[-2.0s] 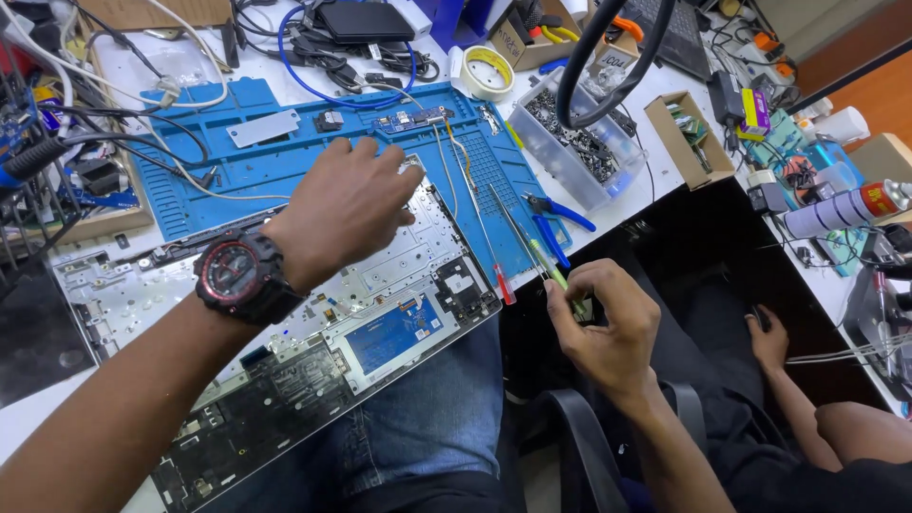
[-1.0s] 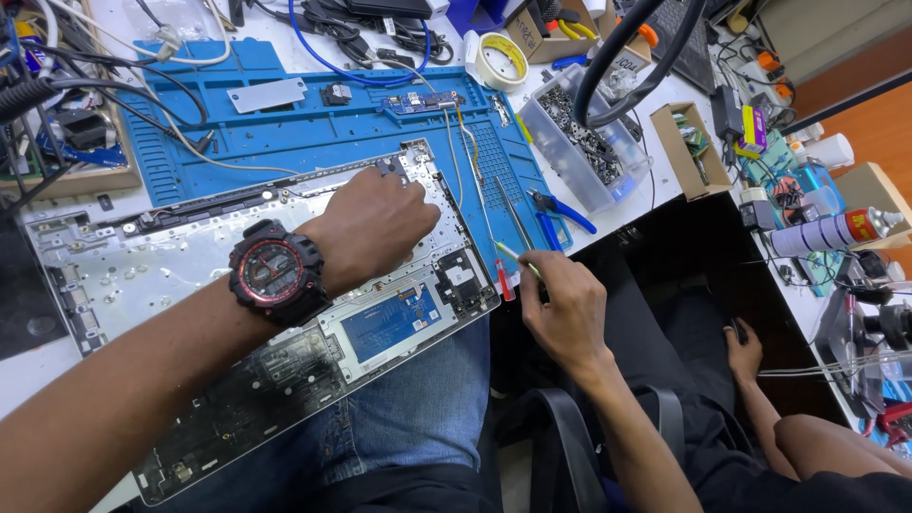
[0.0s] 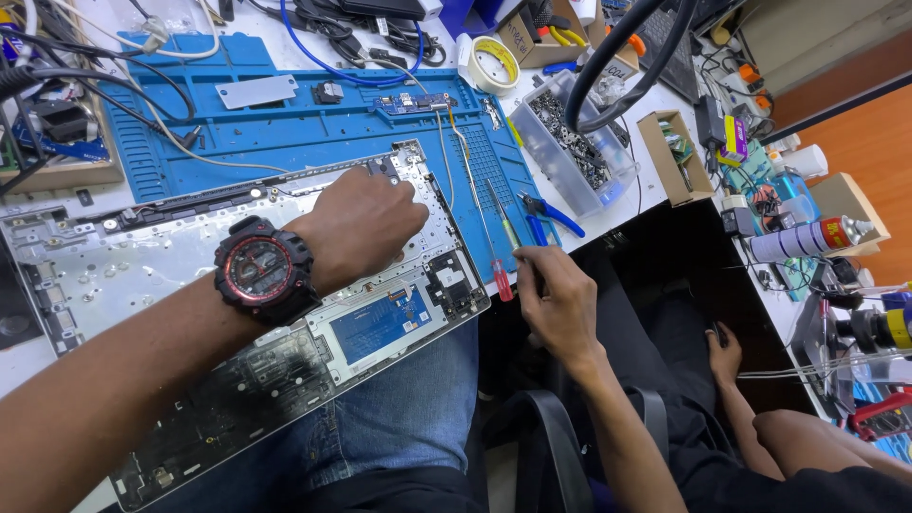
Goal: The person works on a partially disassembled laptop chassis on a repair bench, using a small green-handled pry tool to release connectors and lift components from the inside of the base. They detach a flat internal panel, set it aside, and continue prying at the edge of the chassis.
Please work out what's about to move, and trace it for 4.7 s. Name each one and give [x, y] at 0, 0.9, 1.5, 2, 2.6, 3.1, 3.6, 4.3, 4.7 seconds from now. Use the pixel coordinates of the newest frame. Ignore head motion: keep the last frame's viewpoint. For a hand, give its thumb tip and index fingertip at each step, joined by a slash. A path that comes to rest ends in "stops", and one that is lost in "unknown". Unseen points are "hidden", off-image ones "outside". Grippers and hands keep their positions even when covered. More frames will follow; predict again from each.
green-handled precision screwdriver: [510, 235] [498, 255] stops
flat metal tweezers: [502, 211] [504, 218] [506, 233] [490, 262] [436, 291] [388, 317] [275, 348] [267, 352] [264, 351]
left hand: [392, 251]/[390, 230] [390, 250]/[388, 230] [429, 225]/[458, 181] [465, 217]/[440, 231] [492, 280]/[504, 247] [127, 387]/[136, 342] [130, 415]/[141, 366] [135, 405]/[139, 366] [134, 402]/[137, 366]
right hand: [522, 259]/[511, 257] [522, 260]/[513, 240] [549, 255]/[532, 243] [524, 276]/[500, 255] [516, 268]/[516, 258] [444, 334]/[410, 305] [365, 364]/[296, 337] stops

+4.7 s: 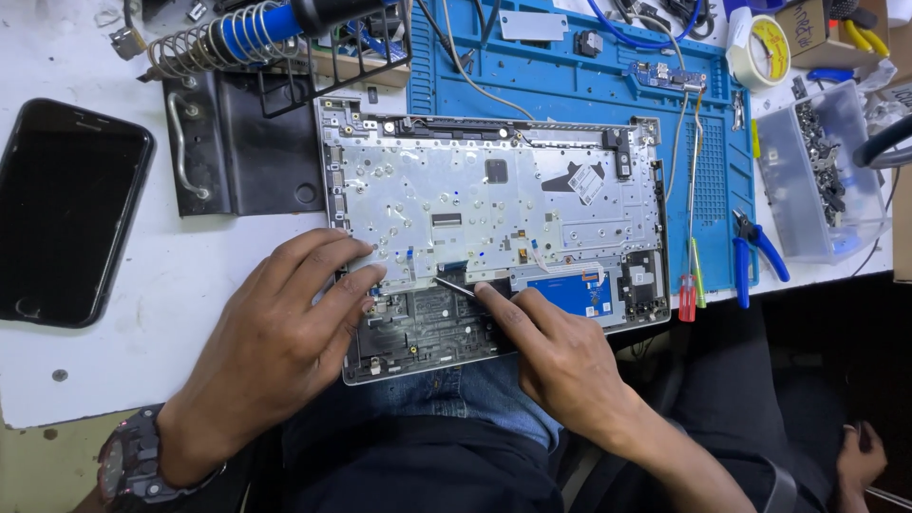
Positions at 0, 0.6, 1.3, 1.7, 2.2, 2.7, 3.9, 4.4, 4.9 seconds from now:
flat metal tweezers: [456, 288] [522, 293] [511, 283] [527, 283] [507, 286] [559, 280] [787, 314] [667, 292] [614, 281]
left hand: [363, 299]/[375, 268] [363, 304]/[373, 268] [361, 308]/[373, 267] [362, 307]/[374, 266] [363, 308]/[375, 267] [358, 305]/[374, 268] [497, 377]/[519, 334] [515, 258]/[521, 256] [515, 259]/[521, 253]
right hand: [544, 335]/[486, 286] [577, 324]/[550, 293] [588, 326]/[537, 282] [583, 311]/[557, 284] [584, 322]/[537, 288] [604, 310]/[587, 279] [747, 338]/[752, 313] [654, 304]/[662, 287] [603, 281]/[590, 265]

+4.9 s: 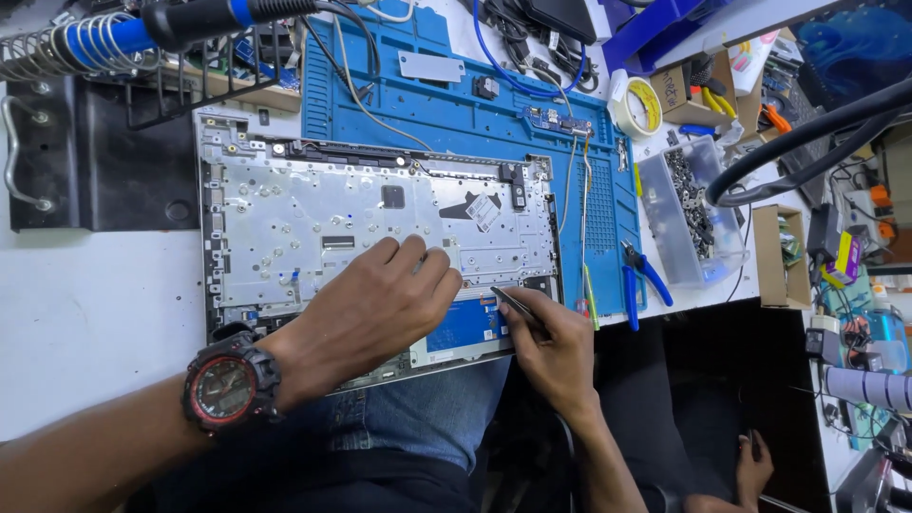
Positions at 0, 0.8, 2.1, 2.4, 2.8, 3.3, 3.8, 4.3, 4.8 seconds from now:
green-handled precision screwdriver: [590, 295] [590, 295] [605, 299] [635, 314] [521, 296] [540, 276] [499, 291] [490, 290] [477, 292]
flat metal tweezers: [516, 306] [547, 312] [587, 242] stops
left hand: [422, 285]/[427, 279] [403, 312]/[416, 292] [414, 304]/[416, 299] [419, 304]/[418, 299] [443, 312]/[439, 293] [438, 314]/[431, 303] [437, 318]/[433, 301] [431, 313]/[428, 302] [430, 321]/[433, 303]
right hand: [507, 306]/[495, 291] [535, 307]/[535, 297] [606, 310]/[605, 294] [634, 314]/[627, 304] [545, 312]/[533, 295] [549, 289]/[577, 270] [501, 308]/[518, 294] [491, 309]/[507, 292] [488, 305]/[493, 309]

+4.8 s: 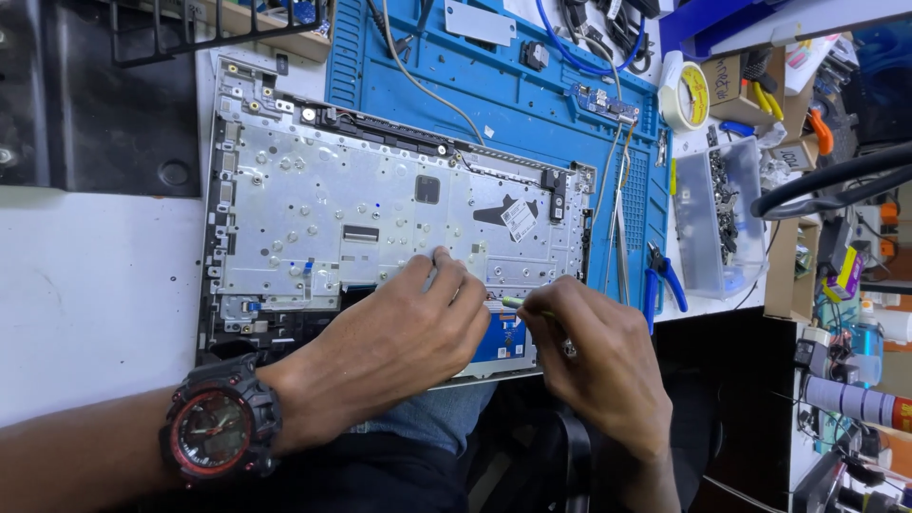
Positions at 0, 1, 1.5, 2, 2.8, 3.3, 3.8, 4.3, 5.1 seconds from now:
green-handled precision screwdriver: [524, 306] [522, 317] [539, 319] [562, 326] [477, 388] [468, 331] [477, 325] [476, 331] [476, 340]
left hand: [455, 322]/[459, 302] [446, 313]/[443, 321] [453, 315]/[456, 307] [453, 313]/[484, 280] [431, 288]/[430, 312] [427, 276]/[420, 302] stops
right hand: [524, 314]/[531, 319] [515, 322]/[514, 310] [514, 321]/[539, 283] [549, 325]/[566, 304] [484, 401]/[490, 399] [470, 343]/[467, 333] [442, 339]/[466, 314] [461, 339]/[457, 359] [464, 352]/[456, 335]

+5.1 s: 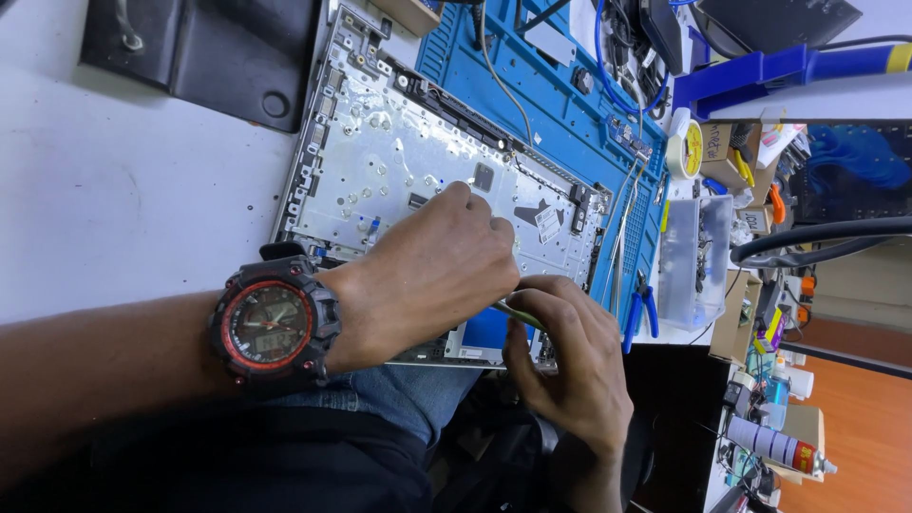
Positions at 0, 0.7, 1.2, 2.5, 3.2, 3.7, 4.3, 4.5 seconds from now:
green-handled precision screwdriver: [519, 313] [563, 321] [579, 321] [501, 369] [502, 361] [479, 365] stops
left hand: [476, 252]/[459, 273] [482, 263]/[479, 278] [485, 272]/[494, 291] [484, 266]/[468, 295] stops
right hand: [509, 322]/[513, 302] [548, 316]/[572, 318] [563, 315]/[588, 319] [504, 389]/[507, 379] [480, 356]/[523, 365] [495, 402]/[485, 389] [470, 390]/[495, 351] [494, 382]/[493, 358]

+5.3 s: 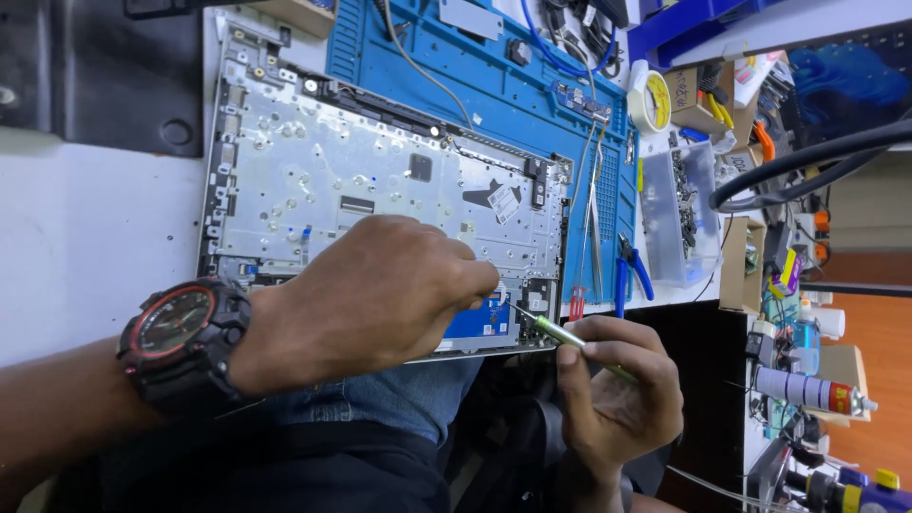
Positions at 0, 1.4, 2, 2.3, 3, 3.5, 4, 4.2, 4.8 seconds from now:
green-handled precision screwdriver: [567, 339] [539, 330] [562, 300] [555, 291] [566, 292] [547, 287] [547, 291] [562, 288] [572, 292]
left hand: [487, 297]/[455, 312] [481, 303]/[462, 308] [434, 266]/[426, 277] [429, 269]/[422, 275] [428, 267]/[419, 274] [425, 267]/[419, 270] [421, 266]/[420, 271] [421, 266]/[421, 268] [425, 274]/[423, 270]
right hand: [565, 342]/[591, 350] [545, 342]/[570, 349] [571, 311]/[568, 302] [561, 300]/[559, 294] [550, 289]/[580, 309] [572, 294]/[561, 304] [571, 306]/[553, 299] [554, 287]/[572, 283] [561, 297]/[570, 258]

